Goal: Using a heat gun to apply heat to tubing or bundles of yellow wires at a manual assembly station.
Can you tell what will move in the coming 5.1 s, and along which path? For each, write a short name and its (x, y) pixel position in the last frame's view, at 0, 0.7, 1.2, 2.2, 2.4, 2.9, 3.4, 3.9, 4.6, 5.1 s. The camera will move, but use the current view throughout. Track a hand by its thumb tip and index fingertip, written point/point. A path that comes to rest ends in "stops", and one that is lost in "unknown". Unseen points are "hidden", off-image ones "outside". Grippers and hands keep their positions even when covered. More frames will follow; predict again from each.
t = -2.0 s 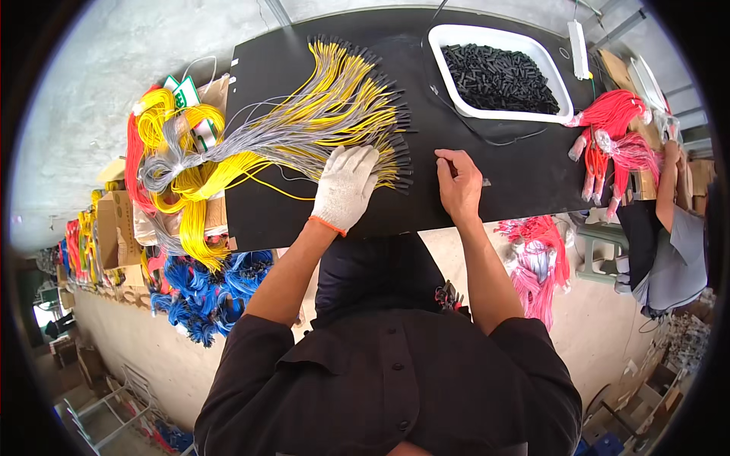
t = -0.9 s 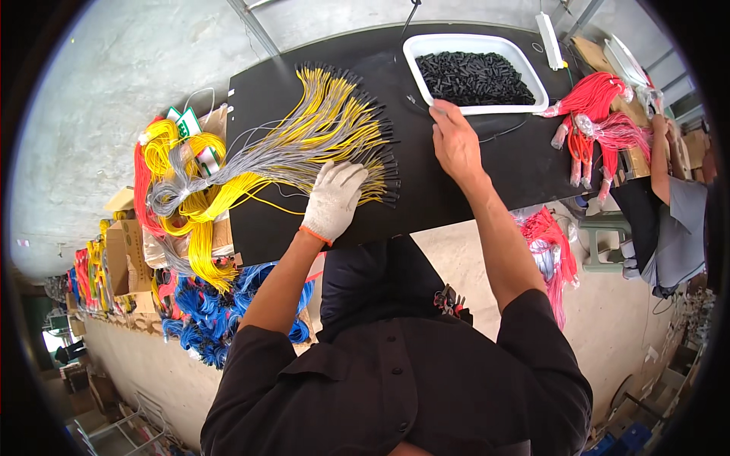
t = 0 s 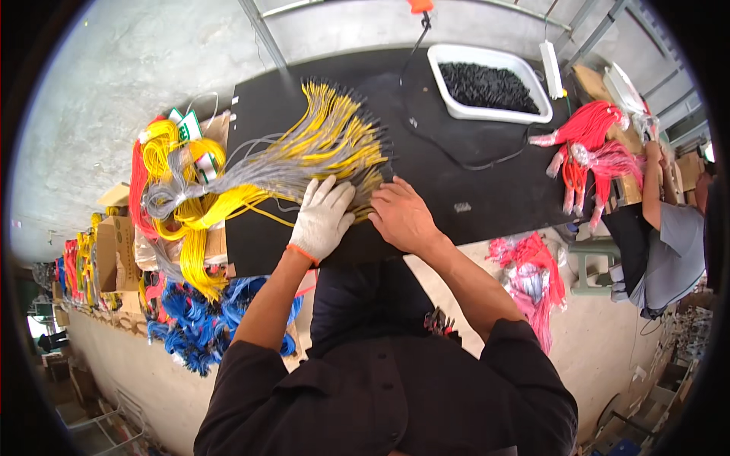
orange and black heat gun: (421, 5) outside outside outside outside outside outside outside stops
left hand: (350, 215)/(351, 188) (345, 223)/(341, 200) (343, 224)/(341, 199) (344, 222)/(341, 201) (344, 219)/(341, 198) (344, 221)/(340, 200) (347, 221)/(342, 199) (340, 216)/(339, 195) (359, 215)/(370, 197) (359, 198)/(368, 183)
right hand: (373, 216)/(374, 204) outside outside/(430, 6) outside outside outside/(402, 2) outside/(407, 2) (414, 45)/(419, 54) (443, 172)/(443, 174) (438, 174)/(439, 175)

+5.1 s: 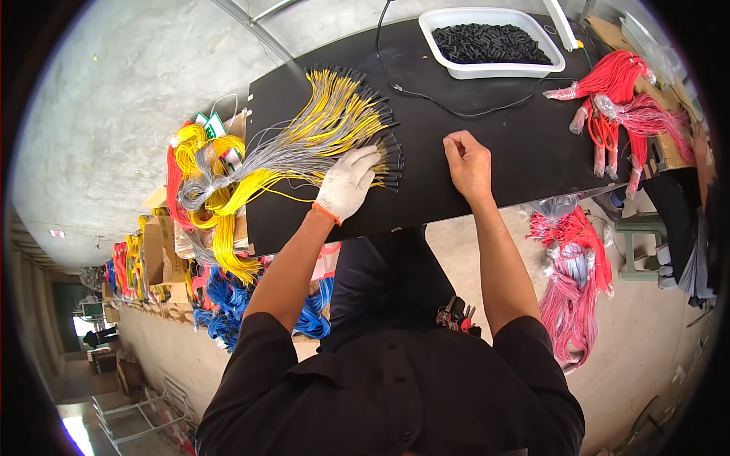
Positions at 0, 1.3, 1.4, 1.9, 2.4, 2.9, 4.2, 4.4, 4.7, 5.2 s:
left hand: (368, 172)/(375, 155) (374, 188)/(378, 165) (374, 182)/(377, 159) (377, 162)/(376, 140) (369, 151)/(364, 126) (352, 119)/(345, 103) (354, 115)/(350, 96) (359, 124)/(358, 104) (362, 123)/(358, 105) (367, 126)/(367, 106)

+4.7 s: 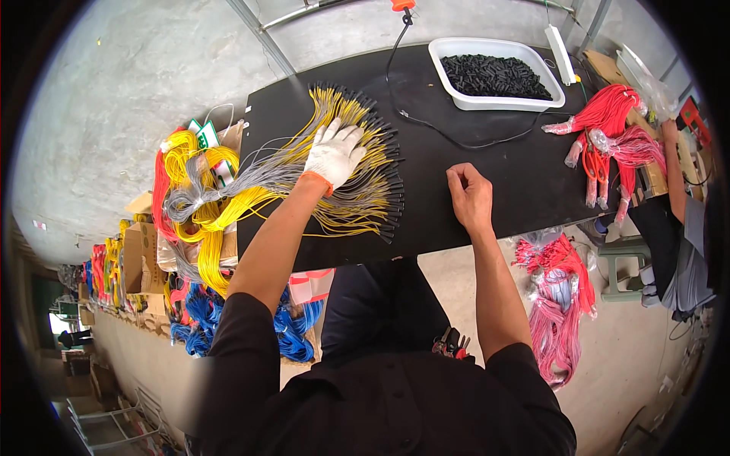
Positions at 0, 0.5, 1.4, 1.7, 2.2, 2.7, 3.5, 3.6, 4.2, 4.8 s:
right hand: (451, 172)/(451, 174) (450, 172)/(451, 175) (450, 173)/(451, 176) (451, 171)/(451, 174) (450, 173)/(451, 176) (449, 170)/(450, 172) (384, 114)/(375, 113) (386, 110)/(378, 112) (396, 120)/(385, 115) (406, 137)/(399, 131)

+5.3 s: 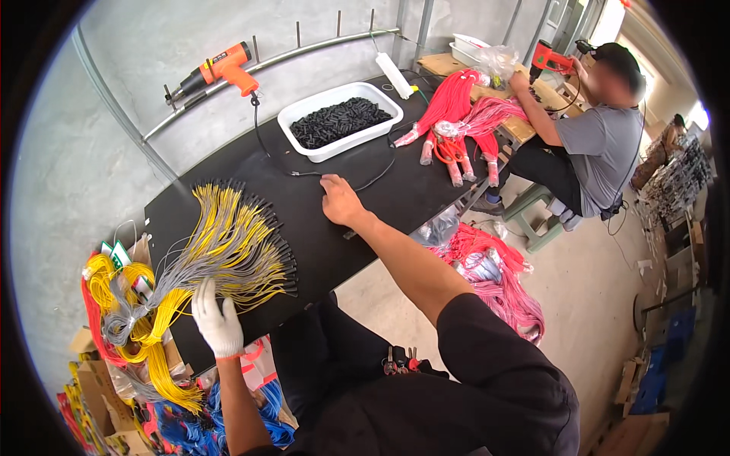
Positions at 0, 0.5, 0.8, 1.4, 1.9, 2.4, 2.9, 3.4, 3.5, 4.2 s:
left hand: (222, 301)/(208, 280) (213, 309)/(201, 298) (214, 307)/(205, 298) (214, 307)/(209, 298) (216, 314)/(210, 307) (226, 316)/(225, 315) (228, 316)/(227, 316) (232, 311)/(230, 317) (233, 310)/(231, 316) (239, 309)/(236, 314)
right hand: (323, 197)/(320, 182) (344, 228)/(338, 216) (344, 222)/(337, 213) (342, 220)/(338, 213) (343, 229)/(339, 220) (348, 235)/(342, 222) (346, 235)/(338, 222) (350, 228)/(344, 217) (352, 226)/(346, 216) (355, 221)/(351, 210)

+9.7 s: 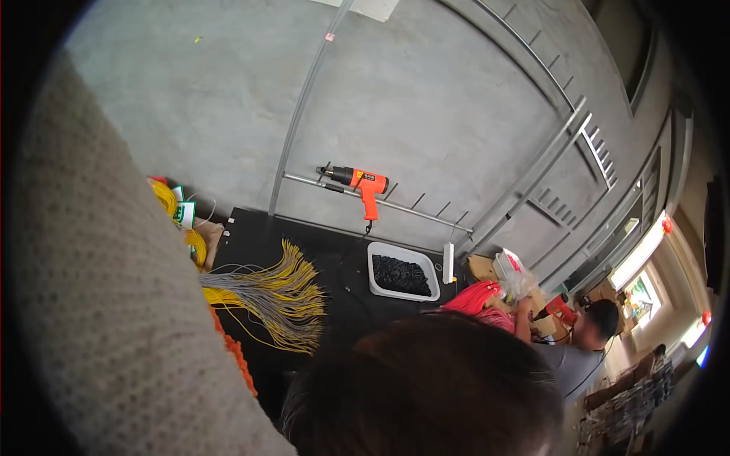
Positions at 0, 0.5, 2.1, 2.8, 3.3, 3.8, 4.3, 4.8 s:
orange and black heat gun: (363, 180) (363, 180) (363, 180) (363, 180) (363, 180) (380, 179) (436, 168) (469, 210)
left hand: (205, 204)/(222, 159) (253, 192)/(265, 138) (253, 346)/(183, 97) (262, 298)/(264, 284) (271, 333)/(269, 336) stops
right hand: (362, 338)/(364, 329) (366, 349)/(368, 340) (366, 347)/(368, 340) (367, 346)/(370, 339) (383, 231)/(400, 221) (378, 208)/(383, 208) (418, 199)/(423, 198) (442, 239)/(448, 235)

